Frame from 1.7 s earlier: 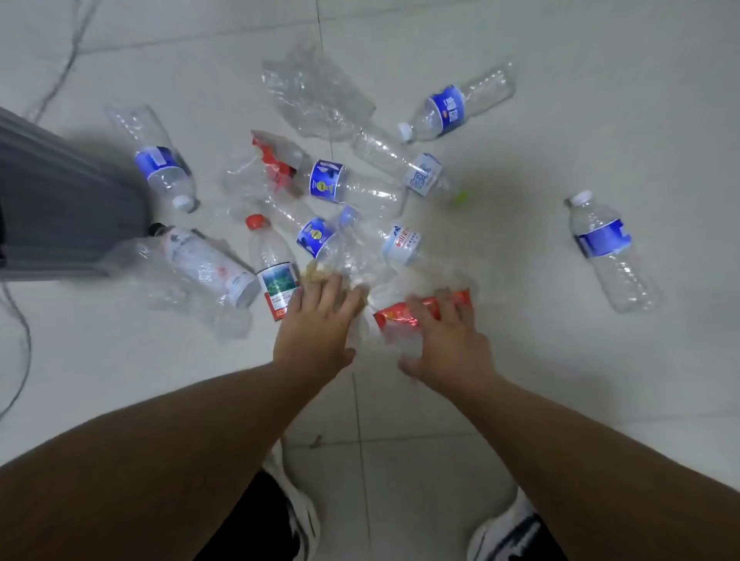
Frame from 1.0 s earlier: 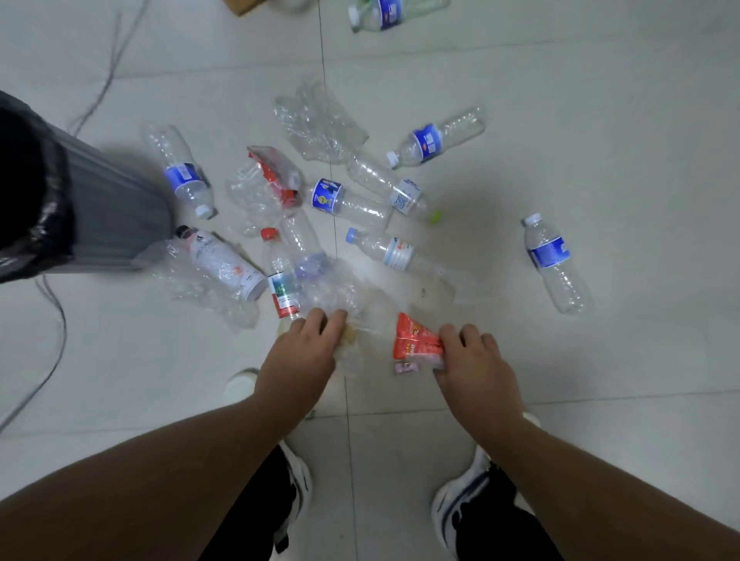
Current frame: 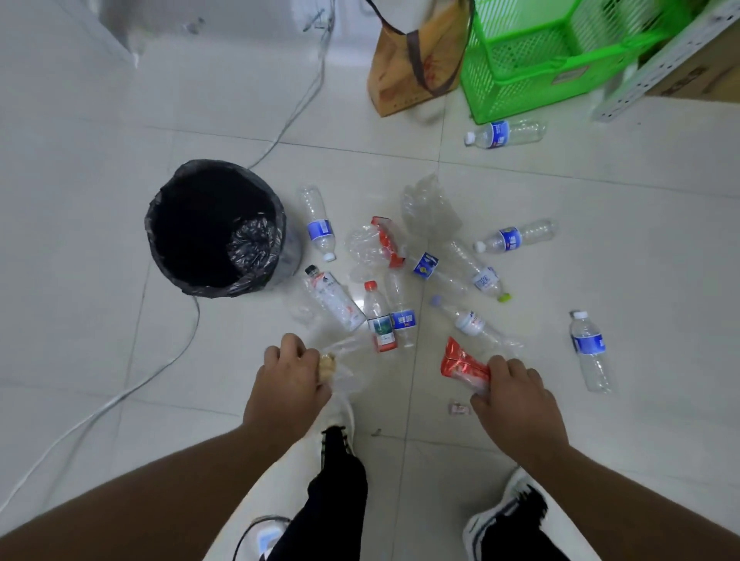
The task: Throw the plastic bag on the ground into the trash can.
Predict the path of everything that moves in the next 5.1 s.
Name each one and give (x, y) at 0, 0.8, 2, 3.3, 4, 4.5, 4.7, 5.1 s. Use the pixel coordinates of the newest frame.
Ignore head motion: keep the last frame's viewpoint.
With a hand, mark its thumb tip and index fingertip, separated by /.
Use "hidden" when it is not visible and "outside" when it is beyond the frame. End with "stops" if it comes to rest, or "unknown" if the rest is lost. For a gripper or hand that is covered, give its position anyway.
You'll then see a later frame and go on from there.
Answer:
clear plastic bag with yellowish patch: (334, 365) (342, 342) (295, 327) (198, 228) (162, 221) hidden hidden hidden
red and clear plastic wrapper: (464, 365) (454, 322) (391, 295) (316, 254) (269, 253) (255, 212) stops
thin clear plastic bag: (305, 308) (305, 308) (282, 283) (213, 189) (220, 242) stops
clear bottle with light blue cap: (468, 322) (468, 322) (411, 270) (312, 255) (267, 276) (229, 234) stops
left hand: (319, 385)/(307, 374) (340, 346)/(334, 338) (285, 348)/(281, 326) (203, 215)/(202, 187) (124, 230)/(133, 226) (89, 255)/(101, 236) (108, 241)/(118, 218) (198, 285)/(212, 239)
right hand: (474, 396)/(490, 378) (451, 339)/(464, 324) (386, 326)/(394, 309) (268, 262)/(277, 253) (195, 259)/(212, 246) (149, 235)/(225, 215) (177, 255)/(250, 239) (273, 315)/(346, 298)

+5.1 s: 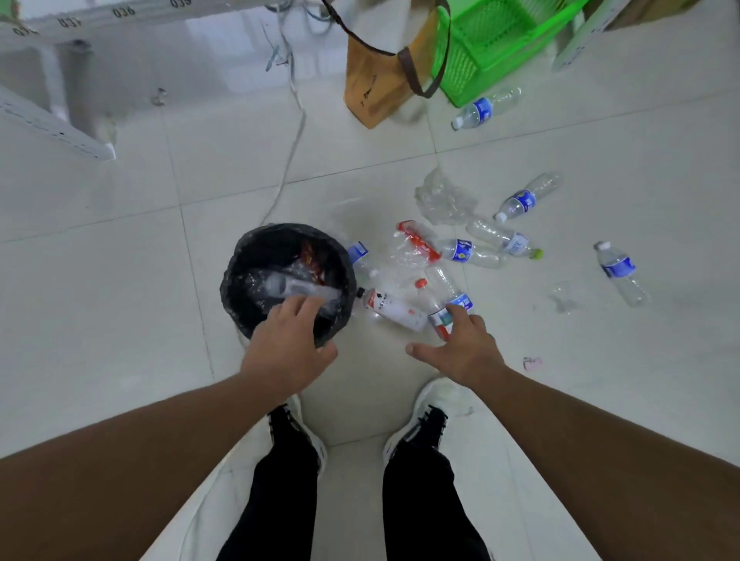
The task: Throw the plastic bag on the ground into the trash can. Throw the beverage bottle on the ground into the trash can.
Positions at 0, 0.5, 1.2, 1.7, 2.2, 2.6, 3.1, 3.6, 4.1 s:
white-label bottle with black cap: (393, 309) (393, 309) (393, 309) (385, 327) (474, 340) (508, 338) (466, 317) (412, 297) (389, 288)
bottle with red cap and red-green label: (436, 310) (436, 310) (436, 310) (464, 340) (635, 372) (685, 373) (656, 333) (570, 292) (539, 292)
left hand: (333, 344)/(321, 300) (418, 344)/(409, 296) (397, 329)/(408, 296) (394, 342)/(404, 318) (506, 377)/(508, 340) (562, 371)/(552, 332) (516, 340)/(504, 305) (442, 306)/(444, 274) (411, 293)/(416, 274)
right hand: (404, 345)/(446, 307) (494, 378)/(526, 338) (435, 343)/(456, 321) (467, 367)/(483, 352) (641, 414)/(659, 395) (699, 419)/(717, 404) (662, 376)/(691, 358) (569, 317)/(590, 301) (539, 315)/(559, 301)

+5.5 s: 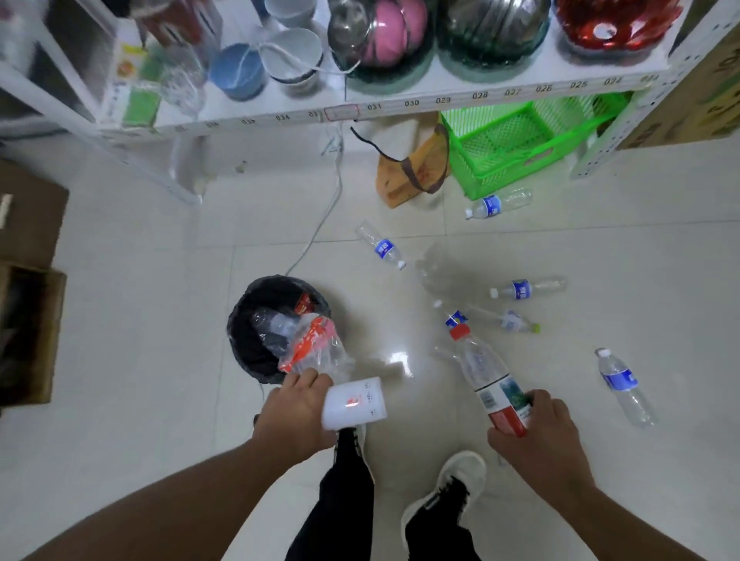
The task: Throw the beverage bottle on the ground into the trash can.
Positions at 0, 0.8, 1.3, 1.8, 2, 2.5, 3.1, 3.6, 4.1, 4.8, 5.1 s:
white-label bottle with black cap: (328, 408) (296, 363) (303, 349) stops
bottle with red cap and red-green label: (491, 384) (417, 373) (379, 360) (315, 336) (294, 323) stops
clear plastic bag with red strip: (312, 345) (285, 316) (312, 314) stops
clear bottle with blue label and white cap: (382, 246) (382, 246) (382, 246) (382, 246) (382, 246) (382, 246) (382, 246) (382, 246) (382, 246) (376, 271) (370, 260)
capless clear bottle with blue label: (467, 361) (467, 361) (467, 361) (467, 361) (467, 361) (467, 361) (467, 361) (467, 361) (467, 361) (468, 352) (491, 314)
left hand: (329, 439)/(325, 398) (274, 375)/(277, 338) (256, 360)/(260, 316) (218, 406)/(218, 368) (208, 409)/(208, 371) (245, 392)/(248, 349) (369, 408)/(379, 360) (403, 384)/(420, 340) (384, 282)/(400, 255) (399, 283)/(405, 259) (391, 278)/(387, 247)
right hand: (492, 435)/(518, 408) (376, 403)/(403, 384) (336, 393)/(361, 371) (262, 362)/(295, 333) (249, 347)/(290, 326) (338, 382)/(378, 365) (479, 440)/(520, 422) (498, 441)/(534, 417) (449, 365)/(472, 347) (458, 355)/(474, 342) (478, 322)/(496, 303)

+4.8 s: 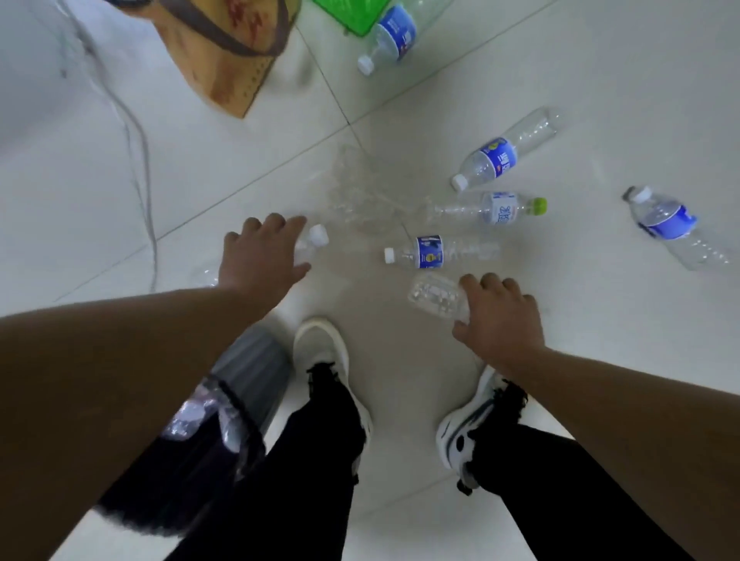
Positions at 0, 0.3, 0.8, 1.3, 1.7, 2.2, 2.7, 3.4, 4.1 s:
clear bottle with blue label and white cap: (266, 257) (222, 281) (99, 504) outside outside outside hidden hidden hidden
capless clear bottle with blue label: (465, 307) (497, 263) (497, 320) (307, 424) (243, 453) (182, 472) (163, 499) stops
left hand: (310, 264)/(299, 216) (277, 310)/(228, 248) (150, 536)/(62, 478) outside outside outside outside (329, 478)/(263, 412) (509, 324)/(461, 253)
right hand: (457, 329)/(470, 292) (492, 314)/(508, 251) (509, 440)/(509, 326) outside/(268, 457) outside/(193, 497) outside/(119, 495) outside/(255, 446) (593, 459)/(622, 342) (726, 345)/outside

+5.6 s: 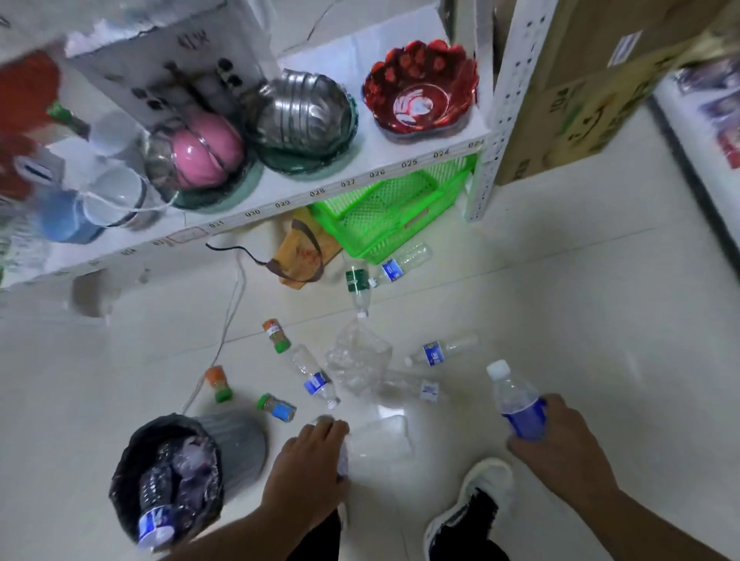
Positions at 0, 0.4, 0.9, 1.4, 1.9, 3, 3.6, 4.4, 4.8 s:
clear bottle with blue and yellow label: (361, 446) (329, 455) (251, 467) (232, 482) (235, 478) (315, 426) (324, 429) (259, 430) (252, 436)
clear bottle with blue label and white cap: (526, 416) (514, 393) (401, 405) (334, 412) (316, 410) (332, 357) (326, 357) (318, 381) (297, 377)
crumpled clear plastic bag: (360, 356) (360, 356) (360, 356) (360, 356) (360, 356) (360, 356) (353, 370) (362, 431) (366, 433)
left hand: (341, 474)/(349, 432) (309, 493)/(309, 444) (230, 508)/(225, 459) (201, 530)/(195, 489) (206, 521)/(196, 488) (306, 444)/(294, 425) (306, 450)/(298, 430) (225, 465)/(217, 437) (215, 480)/(202, 452)
right hand: (508, 443)/(535, 417) (500, 433)/(523, 396) (392, 447)/(410, 401) (327, 449)/(341, 407) (311, 443)/(322, 405) (330, 379)/(337, 345) (327, 380)/(333, 350) (310, 414)/(330, 378) (290, 416)/(311, 369)

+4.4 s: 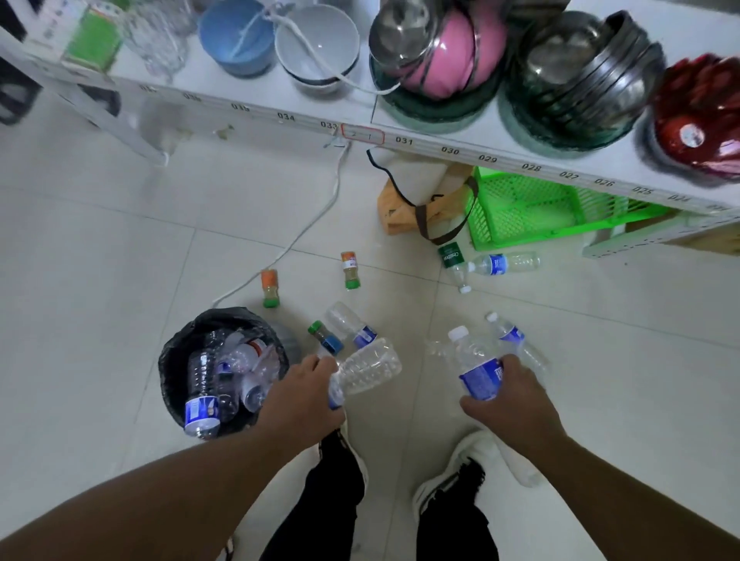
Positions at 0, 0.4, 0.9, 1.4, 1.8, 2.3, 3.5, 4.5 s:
clear bottle with blue and yellow label: (353, 375) (354, 382) (332, 413) (265, 410) (216, 371) (263, 373) stops
clear bottle with blue label and white cap: (482, 377) (482, 368) (477, 386) (422, 398) (322, 385) (238, 395) (231, 399) (231, 399)
crumpled clear plastic bag: (509, 445) (523, 452) (543, 462) (473, 474) (351, 451) (254, 400) (256, 349) (256, 349)
left hand: (343, 408)/(337, 374) (350, 428)/(336, 391) (347, 473)/(317, 433) (263, 477)/(237, 446) (200, 417)/(168, 395) (155, 428)/(140, 412) (324, 447)/(307, 413) (486, 416)/(458, 359)
right hand: (460, 405)/(489, 377) (463, 407)/(492, 366) (468, 437)/(490, 390) (398, 452)/(423, 405) (279, 433)/(313, 392) (201, 417)/(238, 369) (434, 458)/(450, 417) (565, 441)/(586, 400)

